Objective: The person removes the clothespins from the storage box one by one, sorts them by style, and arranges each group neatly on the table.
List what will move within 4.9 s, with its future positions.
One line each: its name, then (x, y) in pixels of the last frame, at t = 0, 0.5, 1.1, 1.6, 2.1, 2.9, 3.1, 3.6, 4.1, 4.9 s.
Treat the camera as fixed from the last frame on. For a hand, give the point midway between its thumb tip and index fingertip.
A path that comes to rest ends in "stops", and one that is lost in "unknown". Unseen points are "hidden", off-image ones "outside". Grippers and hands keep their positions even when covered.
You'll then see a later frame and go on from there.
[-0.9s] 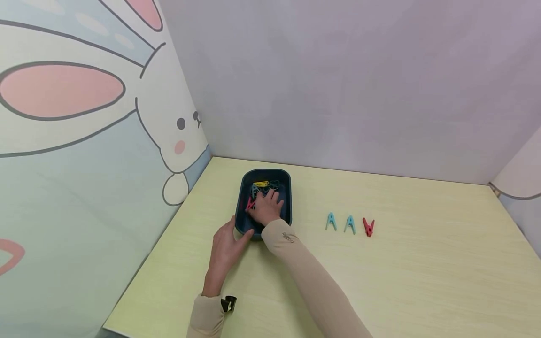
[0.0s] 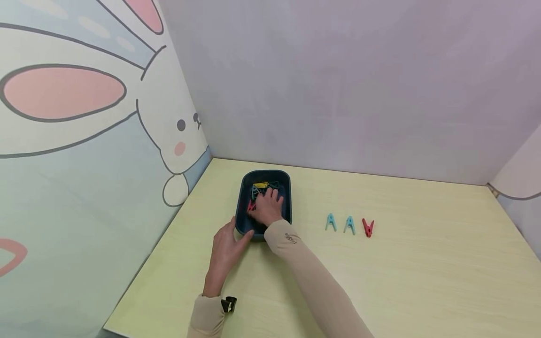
red clothespin: (250, 206) (252, 206) (252, 207) (252, 207) (253, 207) (264, 193) (273, 190) (309, 191) (343, 202) (383, 226)
right hand: (252, 206) (253, 212) (252, 210) (253, 212) (254, 212) (265, 194) (276, 193) (313, 194) (349, 205) (389, 229)

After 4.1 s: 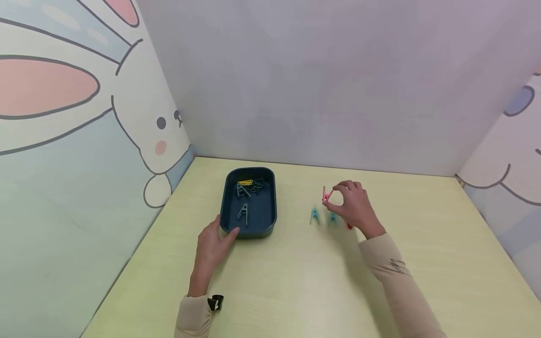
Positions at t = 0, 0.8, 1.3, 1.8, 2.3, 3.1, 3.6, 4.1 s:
red clothespin: (326, 196) (364, 218) (364, 222) stops
right hand: (332, 199) (370, 220) (371, 225) (371, 223) (346, 203) (291, 193) (268, 187) unknown

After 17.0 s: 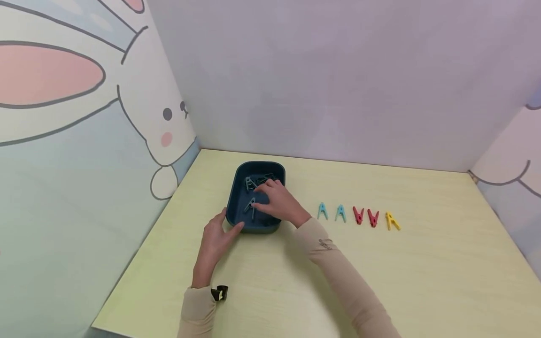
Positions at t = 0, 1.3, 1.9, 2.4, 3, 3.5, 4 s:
large gray-green clothespin: (251, 207) (251, 207) (251, 207) (252, 206) (250, 206) (248, 200) (255, 194)

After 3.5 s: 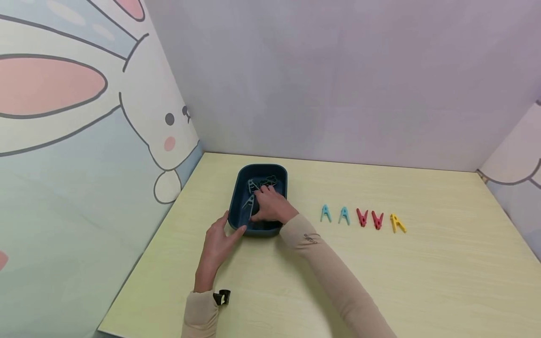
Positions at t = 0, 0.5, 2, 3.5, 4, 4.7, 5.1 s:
large gray-green clothespin: (249, 203) (256, 197) (318, 228) (326, 243) (326, 243) hidden hidden
right hand: (251, 207) (258, 203) (323, 234) (313, 214) (277, 192) (259, 189) (255, 187)

